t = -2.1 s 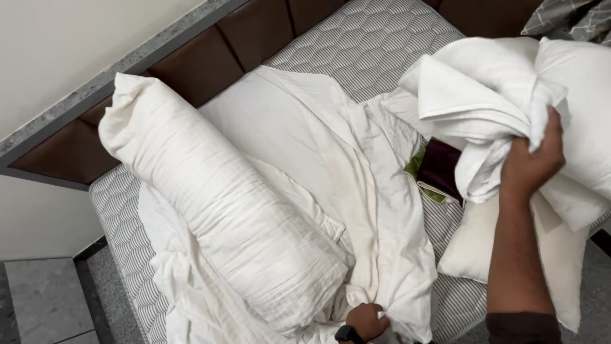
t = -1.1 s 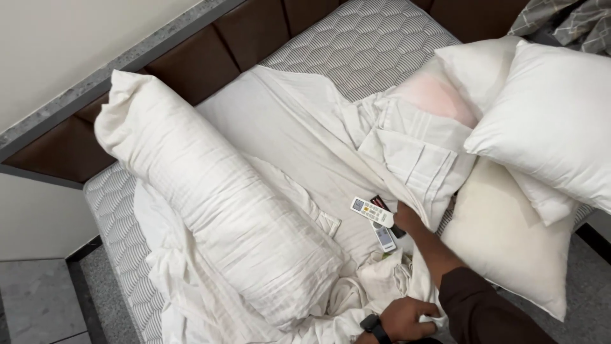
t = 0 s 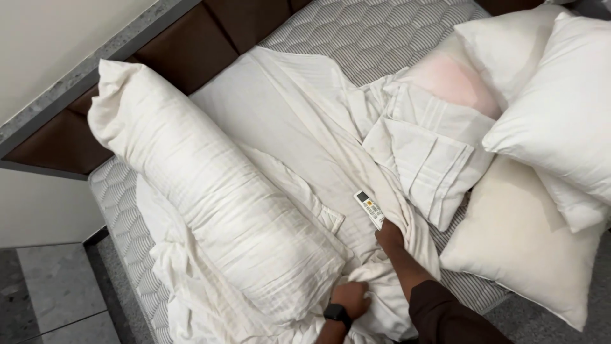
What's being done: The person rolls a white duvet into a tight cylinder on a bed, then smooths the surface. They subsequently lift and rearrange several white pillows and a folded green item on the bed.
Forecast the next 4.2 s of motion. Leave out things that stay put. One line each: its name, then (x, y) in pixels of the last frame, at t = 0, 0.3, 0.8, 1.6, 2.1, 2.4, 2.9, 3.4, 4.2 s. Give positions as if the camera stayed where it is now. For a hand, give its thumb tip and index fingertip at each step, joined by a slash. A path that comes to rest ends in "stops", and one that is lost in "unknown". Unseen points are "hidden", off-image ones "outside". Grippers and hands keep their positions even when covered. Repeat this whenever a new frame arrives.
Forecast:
white bed sheet: (325, 172) (323, 168) (326, 168) (328, 171) (331, 167) (329, 167) (333, 177) (337, 207) (299, 287)
bunch of remote controls: (370, 210) (378, 212) (375, 214) (425, 213) (461, 190) (450, 198) (442, 233) stops
left hand: (373, 301)/(369, 297) (356, 284)/(354, 276) (345, 275)/(345, 268) (343, 267)/(340, 258) (336, 271)/(332, 264) (335, 273)/(330, 267) (372, 288)/(369, 279) (313, 258)/(322, 256) (308, 310)/(309, 289)
right hand: (377, 233)/(386, 220) (376, 231)/(387, 216) (372, 218)/(383, 209) (415, 227)/(425, 206) (445, 199)/(471, 184) (435, 204)/(464, 193) (377, 230)/(403, 217) (332, 274)/(330, 278) (304, 284)/(293, 273)

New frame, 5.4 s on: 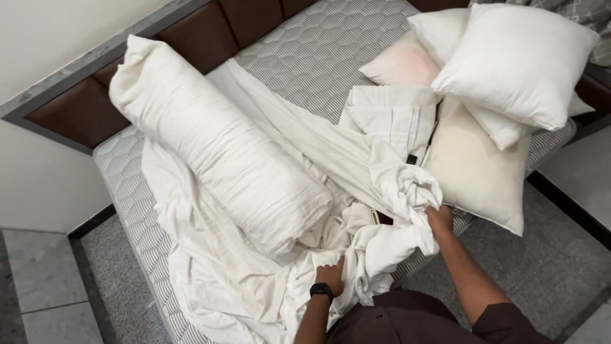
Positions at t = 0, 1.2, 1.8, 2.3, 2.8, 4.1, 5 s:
white bed sheet: (358, 191) (345, 189) (340, 209) (347, 187) (346, 191) (340, 208) (328, 221)
folded green, purple and cream cloths: (380, 218) (352, 234) (381, 153) (424, 134) stops
left hand: (344, 285)/(338, 254) (307, 278)/(310, 272) (337, 247)/(336, 238) (340, 236)/(334, 235) (334, 206)/(339, 212) (268, 243)/(272, 249) (317, 243)/(317, 250)
right hand: (428, 207)/(429, 206) (354, 220)/(347, 212) (406, 136)/(411, 127) (411, 167)/(398, 155) (337, 232)/(334, 225) (385, 220)/(392, 214) (342, 273)/(347, 264)

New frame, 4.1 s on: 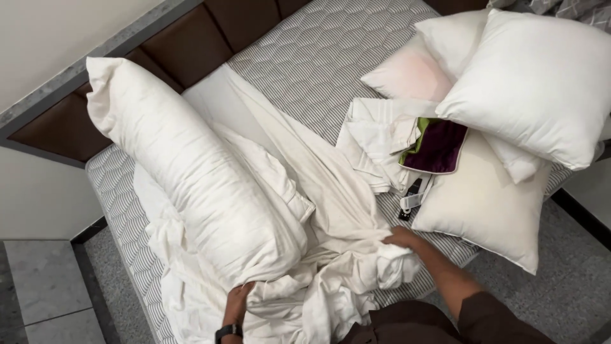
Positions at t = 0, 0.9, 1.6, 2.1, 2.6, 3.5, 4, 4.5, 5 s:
rolled white duvet: (196, 174) (196, 174) (196, 174) (196, 174) (196, 174) (197, 181) (189, 179) (235, 188) (235, 184)
white bed sheet: (334, 229) (302, 291) (283, 313) (282, 293) (293, 272) (143, 234) stops
left hand: (254, 279)/(260, 283) (305, 281)/(306, 285) (343, 295)/(342, 290) (301, 253)/(301, 245) (238, 271)/(237, 264) (232, 255)/(197, 262) (204, 241)/(208, 246) (286, 253)/(272, 253) (251, 237)/(260, 245)
right hand: (383, 243)/(391, 234) (335, 311)/(341, 298) (306, 221)/(303, 209) (302, 267)/(306, 271) (347, 226)/(350, 217) (271, 232)/(296, 215) (265, 211)/(266, 205) (267, 208)/(270, 201) (352, 199)/(353, 191)

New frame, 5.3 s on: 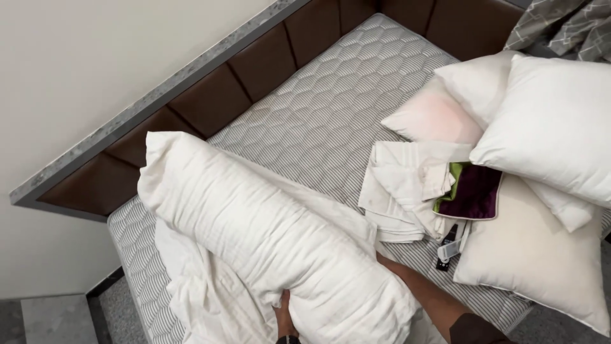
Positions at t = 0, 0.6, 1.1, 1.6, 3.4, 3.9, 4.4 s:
rolled white duvet: (277, 239) (331, 184) (343, 167) (325, 202) (322, 202) (330, 205) (319, 222)
white bed sheet: (215, 296) (215, 296) (215, 296) (215, 296) (244, 301) (224, 303) (205, 304)
left hand: (286, 289)/(278, 290) (374, 192)/(354, 172) (376, 210)/(348, 192) (320, 258)/(308, 258) (304, 328)/(293, 331) unknown
right hand: (440, 254)/(435, 244) (482, 303)/(476, 289) (446, 264)/(445, 256) (401, 248)/(404, 229) (380, 239)/(384, 217) (377, 237)/(381, 213) (386, 287)/(377, 252)

